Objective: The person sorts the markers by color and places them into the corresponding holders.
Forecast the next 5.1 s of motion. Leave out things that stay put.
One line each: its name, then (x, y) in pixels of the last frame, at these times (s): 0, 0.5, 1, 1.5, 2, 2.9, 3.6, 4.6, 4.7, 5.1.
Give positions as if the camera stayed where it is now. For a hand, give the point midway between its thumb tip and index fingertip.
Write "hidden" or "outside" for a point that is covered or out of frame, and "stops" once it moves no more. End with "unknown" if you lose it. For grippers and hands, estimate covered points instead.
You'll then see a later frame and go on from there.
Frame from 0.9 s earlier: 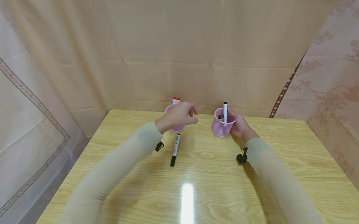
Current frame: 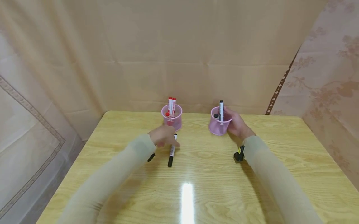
white marker with black cap: (172, 151) (170, 150) (171, 150) (172, 150) (173, 150) (183, 140) (193, 129) (208, 114) (209, 113) (210, 107)
left hand: (176, 145) (175, 146) (176, 146) (178, 146) (178, 146) (189, 136) (198, 122) (210, 104) (211, 104) (211, 95)

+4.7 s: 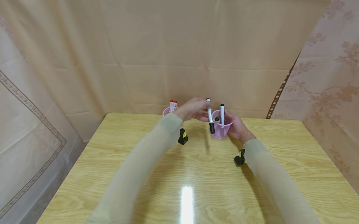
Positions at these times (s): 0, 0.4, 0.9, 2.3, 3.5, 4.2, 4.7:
white marker with black cap: (210, 116) (211, 110) (213, 102) (213, 107) (217, 114) (217, 117) (217, 117)
left hand: (212, 107) (212, 98) (209, 90) (212, 97) (218, 108) (217, 114) (216, 115)

